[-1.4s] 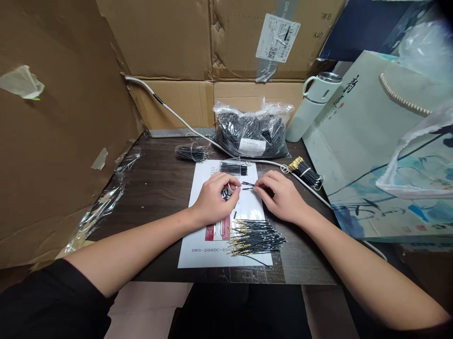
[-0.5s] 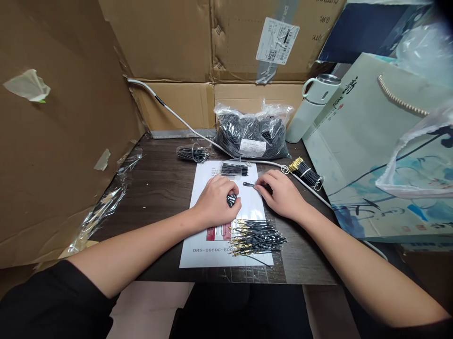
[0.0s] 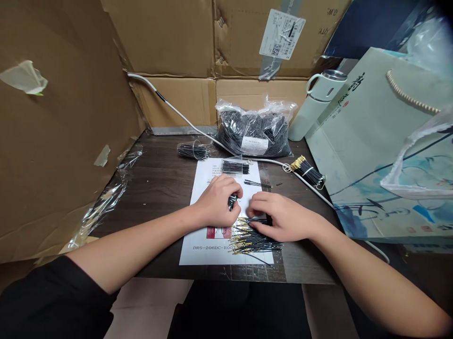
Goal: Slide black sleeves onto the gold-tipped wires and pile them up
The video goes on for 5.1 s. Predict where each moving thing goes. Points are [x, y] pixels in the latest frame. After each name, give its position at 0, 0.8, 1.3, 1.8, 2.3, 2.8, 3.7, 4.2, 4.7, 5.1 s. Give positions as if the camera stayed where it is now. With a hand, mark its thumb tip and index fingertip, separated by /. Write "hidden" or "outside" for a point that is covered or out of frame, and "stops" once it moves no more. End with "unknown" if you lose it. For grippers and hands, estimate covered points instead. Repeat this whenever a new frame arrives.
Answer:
gold-tipped black wire: [248, 218] [254, 201] [255, 194] [253, 194] [252, 193] [252, 193] [254, 194] stops
short black sleeve: hidden hidden hidden hidden hidden hidden hidden hidden [246, 202] [246, 190]
left hand: [235, 202]/[240, 200] [237, 199]/[239, 199] [239, 191]/[241, 194] [239, 192]/[241, 195] [244, 193]/[247, 194] [245, 192]/[247, 194] [233, 193]/[234, 194] [233, 206]/[243, 207] [242, 201]/[243, 203] [242, 190]/[243, 191]
right hand: [255, 223]/[254, 222] [261, 208]/[262, 212] [259, 197]/[260, 202] [259, 197]/[260, 202] [257, 192]/[258, 199] [256, 193]/[257, 198] [258, 196]/[260, 200] [258, 197]/[259, 200] [258, 197]/[260, 200] [261, 194]/[262, 198]

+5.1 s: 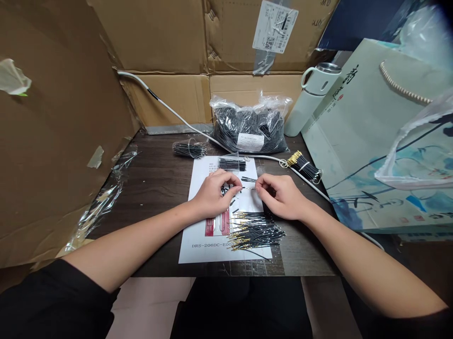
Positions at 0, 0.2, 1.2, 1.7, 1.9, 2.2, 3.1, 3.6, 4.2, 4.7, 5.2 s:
gold-tipped black wire: hidden hidden hidden hidden hidden hidden hidden hidden [246, 214] [248, 199] [250, 187]
left hand: [239, 188]/[240, 188] [239, 187]/[240, 188] [242, 190]/[242, 191] [245, 192]/[245, 189] [245, 192]/[245, 190] [245, 192]/[245, 190] [237, 208]/[236, 206] [240, 200]/[239, 203] [236, 203]/[236, 203] [239, 191]/[240, 194] [239, 186]/[239, 188]

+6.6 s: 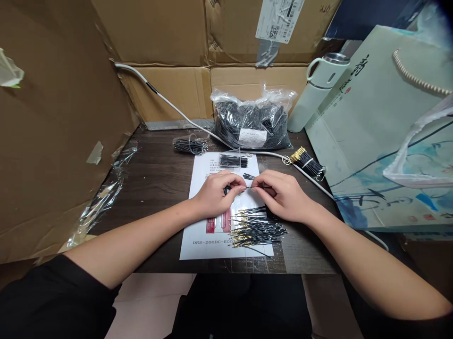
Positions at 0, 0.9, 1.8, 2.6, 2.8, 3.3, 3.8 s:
gold-tipped black wire: [250, 187] [250, 186] [250, 187] [250, 185] [252, 181] stops
short black sleeve: [247, 187] [248, 186] [247, 187] [245, 185] [247, 179] stops
right hand: [257, 189]/[254, 192] [256, 190]/[255, 191] [256, 189]/[255, 192] [257, 187]/[257, 189] [258, 182]/[258, 185] [258, 179]/[257, 178] [260, 177]/[258, 179]

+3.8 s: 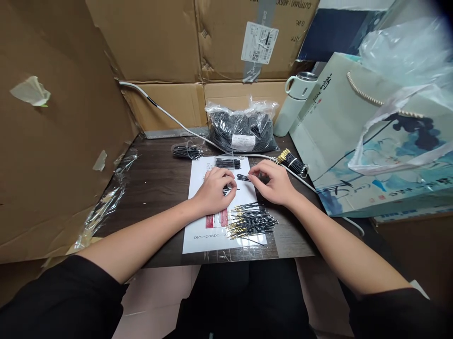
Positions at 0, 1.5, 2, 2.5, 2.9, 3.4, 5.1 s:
small clear plastic cup: hidden hidden hidden [323, 270] [210, 188] [176, 193] [176, 193]
left hand: [234, 187]/[235, 190] [225, 172]/[219, 182] [220, 169]/[216, 178] [205, 155]/[204, 153] [187, 155]/[192, 141] [192, 159]/[190, 143] [184, 143]/[185, 154]

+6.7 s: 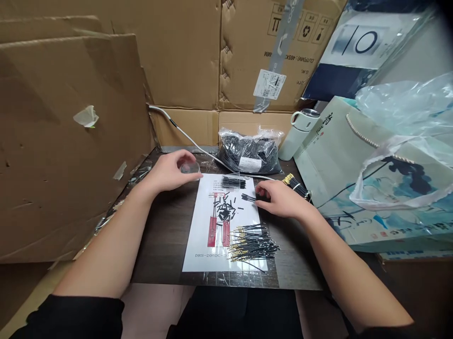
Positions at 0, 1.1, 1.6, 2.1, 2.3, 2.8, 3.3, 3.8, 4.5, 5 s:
gold-tipped black wire: hidden hidden hidden hidden [248, 212] [253, 192] [253, 194] stops
short black sleeve: hidden hidden hidden hidden [243, 208] [242, 194] stops
left hand: [201, 178]/[196, 166] [232, 195]/[231, 191] [246, 205]/[244, 209] [242, 210]/[242, 211] [242, 207]/[243, 209] [242, 196]/[241, 198] [241, 195]/[241, 196] [241, 194]/[241, 195] [241, 196]/[242, 197] [242, 198]/[243, 198]
right hand: [257, 204]/[257, 198] [260, 203]/[260, 204] [259, 225]/[258, 229] [257, 220]/[257, 225] [256, 214]/[252, 217] [261, 193]/[260, 197] [261, 194]/[260, 198] [261, 194]/[260, 199] [261, 195]/[259, 198] [257, 196]/[254, 198]

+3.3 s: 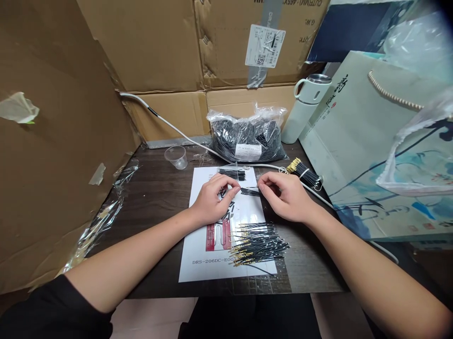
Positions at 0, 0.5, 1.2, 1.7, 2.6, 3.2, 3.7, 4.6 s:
left hand: [238, 189]/[239, 190] [238, 188]/[239, 189] [239, 190]/[240, 191] [240, 192]/[241, 192] [240, 201]/[241, 203] [222, 198]/[215, 199] [226, 188]/[226, 190] [237, 187]/[237, 190]

